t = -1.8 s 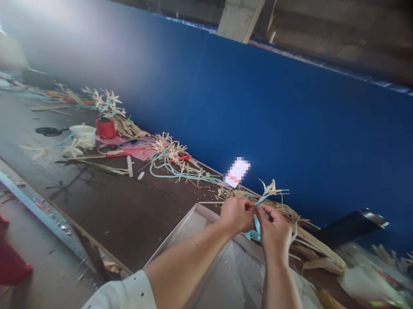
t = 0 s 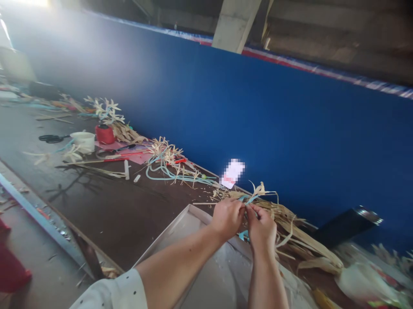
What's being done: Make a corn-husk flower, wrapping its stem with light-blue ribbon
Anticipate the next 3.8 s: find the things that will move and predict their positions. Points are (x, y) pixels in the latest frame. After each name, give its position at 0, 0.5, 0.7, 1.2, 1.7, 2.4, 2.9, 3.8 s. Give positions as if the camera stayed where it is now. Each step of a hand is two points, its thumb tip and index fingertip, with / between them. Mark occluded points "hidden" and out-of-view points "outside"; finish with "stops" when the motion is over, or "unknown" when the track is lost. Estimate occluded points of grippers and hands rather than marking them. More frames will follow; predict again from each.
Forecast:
corn-husk flower with blue-wrapped stem: (256, 195) (254, 195) (248, 193) (242, 191) (252, 193) (252, 194) (251, 193) (261, 193)
left hand: (243, 208)/(243, 211) (240, 198)/(240, 201) (242, 194)/(241, 194) (243, 196)/(239, 195) (245, 198)/(245, 204) (250, 207)/(245, 210) (243, 208)/(244, 211) (253, 208)/(250, 207)
right hand: (248, 205)/(247, 206) (249, 206)/(247, 206) (244, 206)/(242, 206) (240, 205)/(238, 206) (248, 205)/(246, 206) stops

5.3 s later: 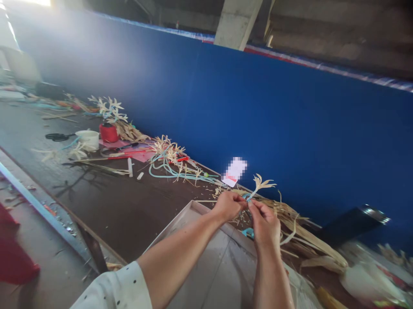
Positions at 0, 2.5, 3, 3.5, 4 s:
left hand: (247, 204)/(246, 205) (246, 203)/(247, 206) (246, 204)/(248, 207) (253, 205)/(254, 208) (247, 205)/(246, 210)

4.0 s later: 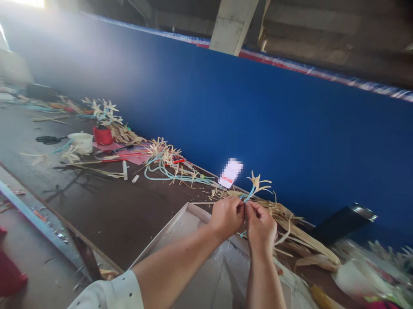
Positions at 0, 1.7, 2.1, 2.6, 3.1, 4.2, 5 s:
corn-husk flower with blue-wrapped stem: (254, 190) (241, 193) (242, 194) (241, 194) (239, 194) stops
left hand: (241, 206)/(241, 211) (245, 202)/(240, 204) (245, 203)/(239, 207) (245, 203)/(239, 207) (243, 203)/(235, 207) (241, 204)/(234, 205) (239, 205)/(232, 206)

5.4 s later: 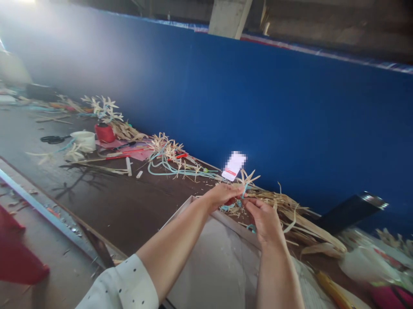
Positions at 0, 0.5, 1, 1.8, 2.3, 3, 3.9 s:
left hand: (247, 188)/(247, 197) (250, 195)/(245, 198) (252, 197)/(245, 198) (244, 197)/(242, 201) stops

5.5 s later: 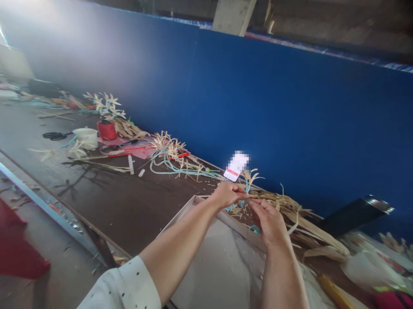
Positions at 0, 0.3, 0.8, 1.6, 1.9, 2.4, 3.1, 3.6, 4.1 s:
left hand: (253, 197)/(247, 196) (250, 198)/(245, 198) (247, 198)/(245, 197) (246, 201)/(244, 200) (246, 201)/(244, 201) (246, 201)/(243, 202) (247, 203)/(244, 202) (245, 202)/(243, 203) (252, 200)/(249, 199)
right hand: (251, 201)/(246, 199) (251, 202)/(248, 199) (249, 202)/(248, 198) (246, 205)/(246, 204) stops

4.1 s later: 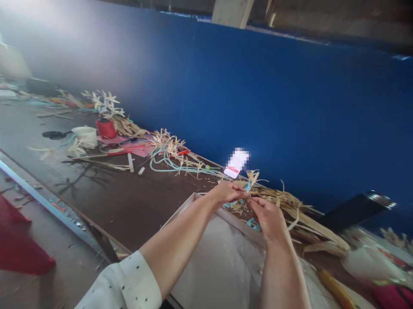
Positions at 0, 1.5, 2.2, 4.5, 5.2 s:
corn-husk flower with blue-wrapped stem: (250, 184) (232, 177) (229, 177) (236, 179) (235, 182)
light-blue ribbon: (253, 224) (248, 221) (248, 222) (271, 215) (269, 215)
left hand: (252, 196)/(249, 195) (235, 187)/(231, 187) (233, 187)/(229, 187) (236, 187)/(234, 191) (234, 190)/(232, 192)

